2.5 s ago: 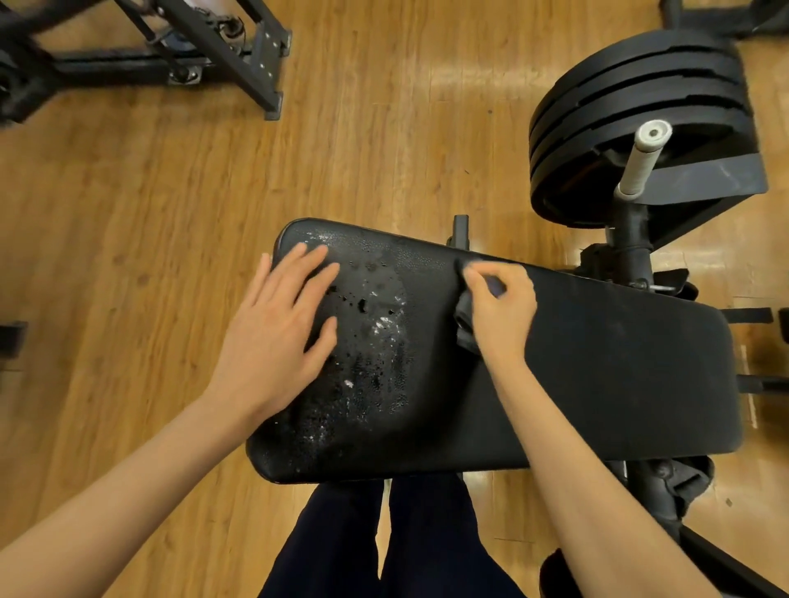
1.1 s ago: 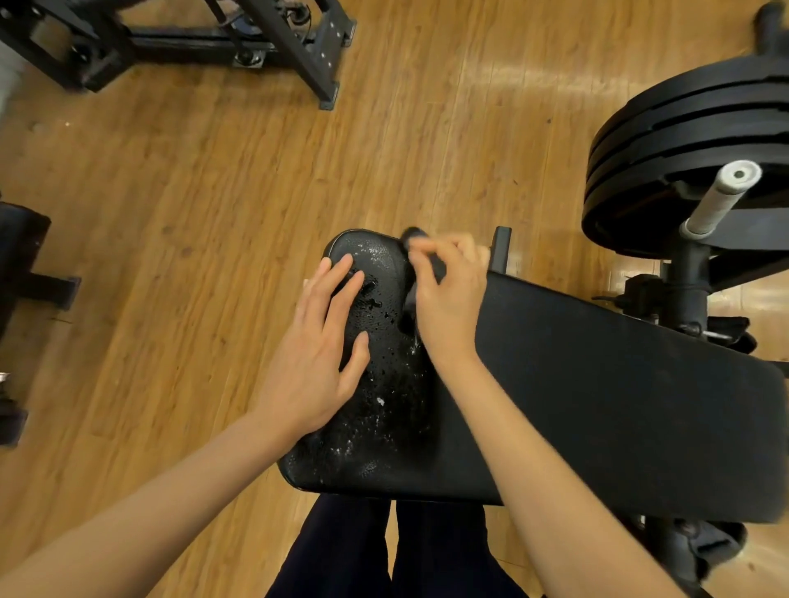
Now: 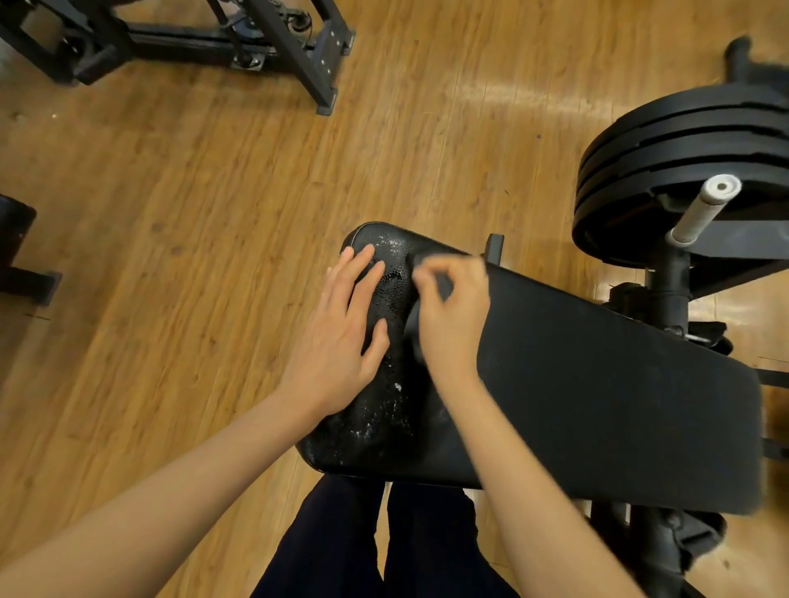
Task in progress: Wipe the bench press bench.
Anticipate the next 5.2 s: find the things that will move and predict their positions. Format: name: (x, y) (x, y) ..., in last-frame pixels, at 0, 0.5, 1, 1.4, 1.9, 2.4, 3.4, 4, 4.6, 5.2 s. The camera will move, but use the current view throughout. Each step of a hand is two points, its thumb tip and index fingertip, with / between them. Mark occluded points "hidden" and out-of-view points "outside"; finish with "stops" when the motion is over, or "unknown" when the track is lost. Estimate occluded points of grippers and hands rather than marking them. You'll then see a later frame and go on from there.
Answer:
dark gray cloth: (423, 308) (415, 369) (468, 309) (460, 337) (436, 392) (441, 402) (406, 351) (436, 436) (420, 426) (399, 414)
left hand: (383, 314)/(376, 262) (383, 313)/(374, 259) (383, 314)/(376, 260) (382, 316)/(376, 264) (357, 365)/(347, 309) (347, 363)/(344, 310) (343, 367)/(345, 313) (326, 397)/(315, 349) (325, 399)/(315, 351) (302, 425)/(279, 380)
right hand: (419, 272)/(419, 271) (407, 340)/(404, 344) (465, 273)/(464, 276) (463, 294)/(461, 296) (435, 352)/(433, 356) (437, 366)/(434, 375) (389, 331)/(389, 333) (413, 409)/(414, 419) (397, 385)/(393, 384) (372, 382)/(373, 393)

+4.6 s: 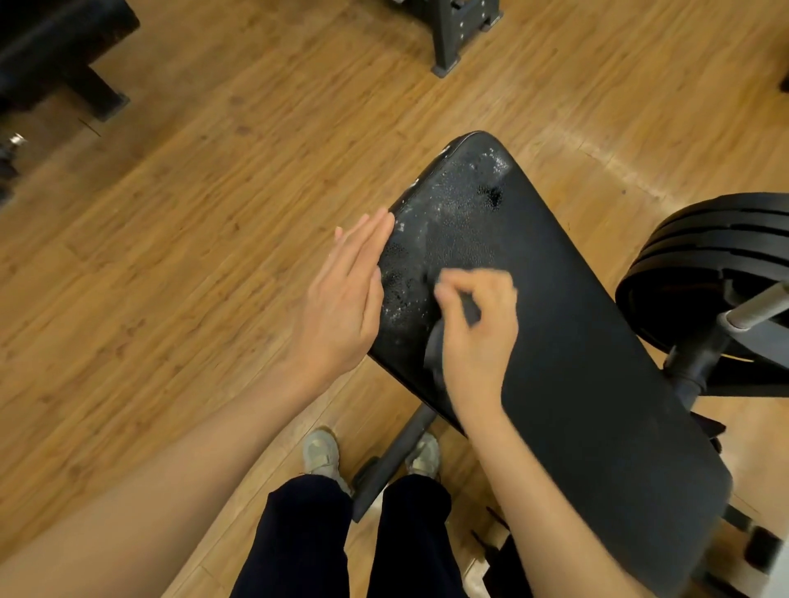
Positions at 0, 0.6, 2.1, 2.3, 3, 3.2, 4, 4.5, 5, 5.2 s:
dark gray cloth: (444, 335) (432, 313) (378, 315) (392, 354) (358, 292) (362, 272) (376, 253) (406, 244) (423, 199) (410, 273)
left hand: (372, 264)/(384, 216) (342, 274)/(339, 225) (324, 305)/(311, 267) (322, 307)/(315, 268) (308, 315)/(310, 283) (311, 317)/(317, 284) (312, 298)/(298, 266) (329, 274)/(315, 239) (359, 256)/(361, 224) (361, 257)/(364, 226)
right hand: (440, 289)/(438, 286) (421, 273)/(419, 281) (350, 286)/(351, 288) (367, 325)/(364, 321) (317, 273)/(316, 270) (322, 256)/(322, 260) (349, 227)/(350, 234) (362, 198)/(374, 211) (429, 175)/(420, 158) (410, 233)/(400, 215)

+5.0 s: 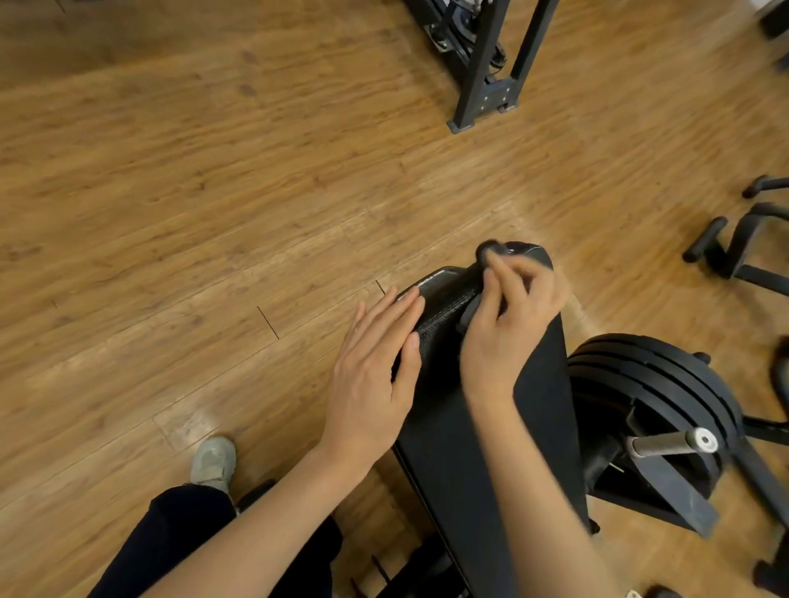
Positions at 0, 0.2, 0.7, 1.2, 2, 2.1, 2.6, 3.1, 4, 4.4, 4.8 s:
dark gray cloth: (481, 293) (450, 361) (493, 285) (454, 370) (513, 354) (513, 315) (527, 304) (531, 334) (520, 259) (523, 256) (494, 268)
left hand: (413, 331)/(416, 295) (413, 332)/(418, 297) (413, 331)/(419, 297) (416, 339)/(429, 297) (460, 341)/(469, 291) (462, 336)/(469, 289) (460, 337)/(469, 291) (456, 340)/(467, 291) (451, 340)/(464, 285) (444, 332)/(443, 287) (443, 330)/(443, 283)
right hand: (496, 276)/(492, 257) (462, 323)/(459, 303) (518, 248)/(515, 233) (475, 332)/(470, 329) (513, 316)/(508, 313) (520, 276)/(518, 276) (538, 264)/(536, 266) (543, 304)/(541, 295) (511, 215)/(504, 237) (519, 211)/(515, 255) (501, 224)/(498, 264)

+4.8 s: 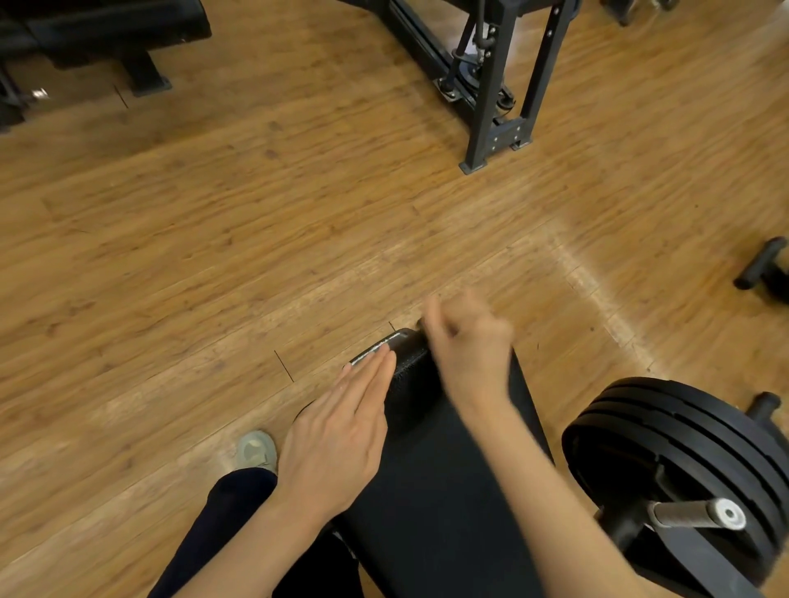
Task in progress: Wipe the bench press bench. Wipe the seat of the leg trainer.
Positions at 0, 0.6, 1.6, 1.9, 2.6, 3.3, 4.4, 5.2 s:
dark gray cloth: (434, 335) (487, 337) (392, 340) (393, 342) (372, 307) (331, 152) outside outside
left hand: (378, 400)/(384, 351) (379, 400)/(386, 351) (304, 347)/(321, 306) (222, 323)/(249, 301) (219, 245)/(244, 232) (160, 150)/(175, 153) outside outside
right hand: (438, 292)/(440, 331) (525, 296)/(495, 319) (378, 324)/(389, 332) (381, 320)/(389, 338) (354, 297)/(369, 317) (267, 135)/(284, 149) outside outside

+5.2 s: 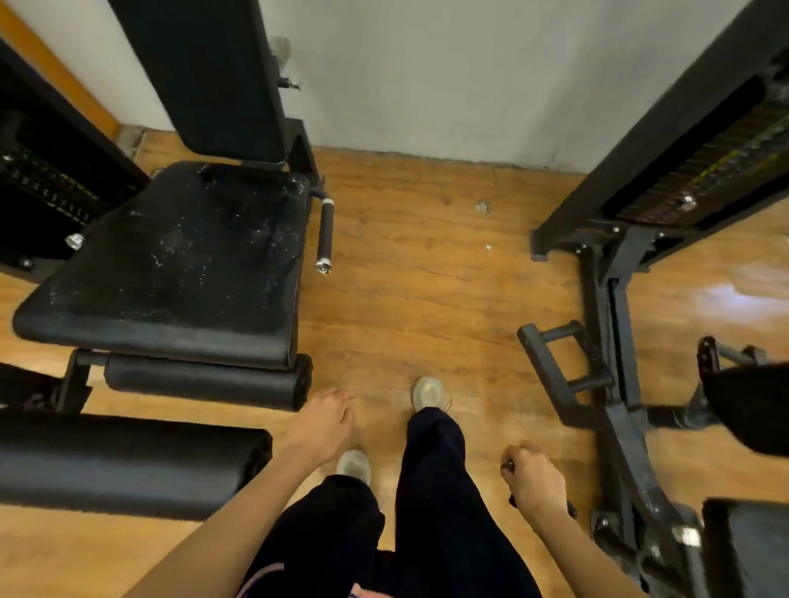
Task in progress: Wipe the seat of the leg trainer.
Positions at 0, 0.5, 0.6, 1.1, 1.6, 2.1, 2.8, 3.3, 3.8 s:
dark gray cloth: (540, 496) (455, 279) (435, 262) (353, 224) (303, 199) (285, 179) (283, 181) (284, 190) (265, 180)
left hand: (346, 408)/(354, 397) (343, 362)/(341, 354) (336, 346)/(334, 337) (286, 255)/(289, 248) (268, 220)/(268, 209) (241, 201)/(237, 190) stops
right hand: (512, 466)/(506, 470) (439, 268)/(439, 274) (418, 254)/(417, 259) (333, 211)/(332, 213) (297, 174)/(295, 179) (277, 169)/(287, 161) (280, 186)/(281, 177) (283, 190)/(281, 182) (263, 175)/(264, 166)

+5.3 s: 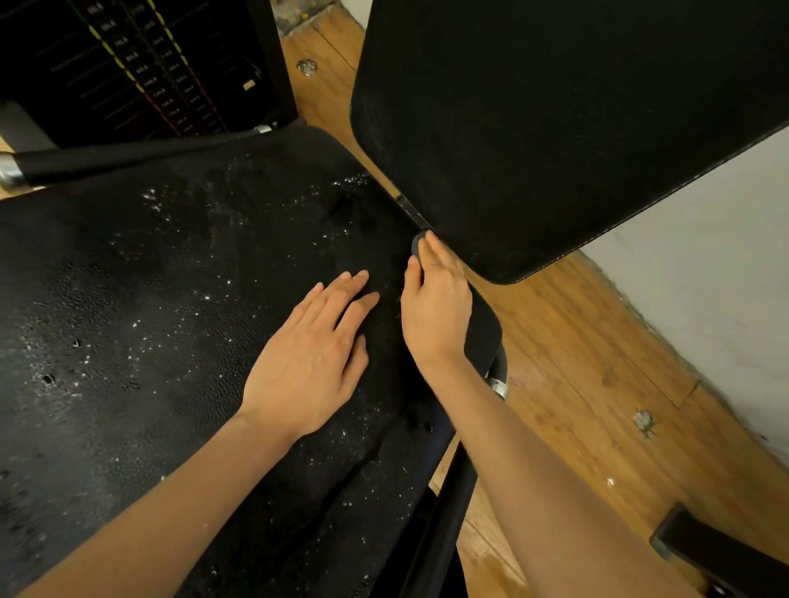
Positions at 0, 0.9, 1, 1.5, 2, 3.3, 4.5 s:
dark gray cloth: (418, 250) (394, 296) (383, 326) (373, 213) (364, 224) (360, 246) (336, 202)
left hand: (362, 335)/(369, 294) (282, 281)/(277, 235) (282, 280)/(278, 234) (282, 279)/(278, 235) (283, 280)/(280, 237) stops
right hand: (418, 261)/(430, 236) (383, 310)/(387, 277) (388, 313)/(389, 281) (370, 216)/(380, 197) (364, 215)/(369, 194) (362, 255)/(370, 214) (351, 227)/(344, 190)

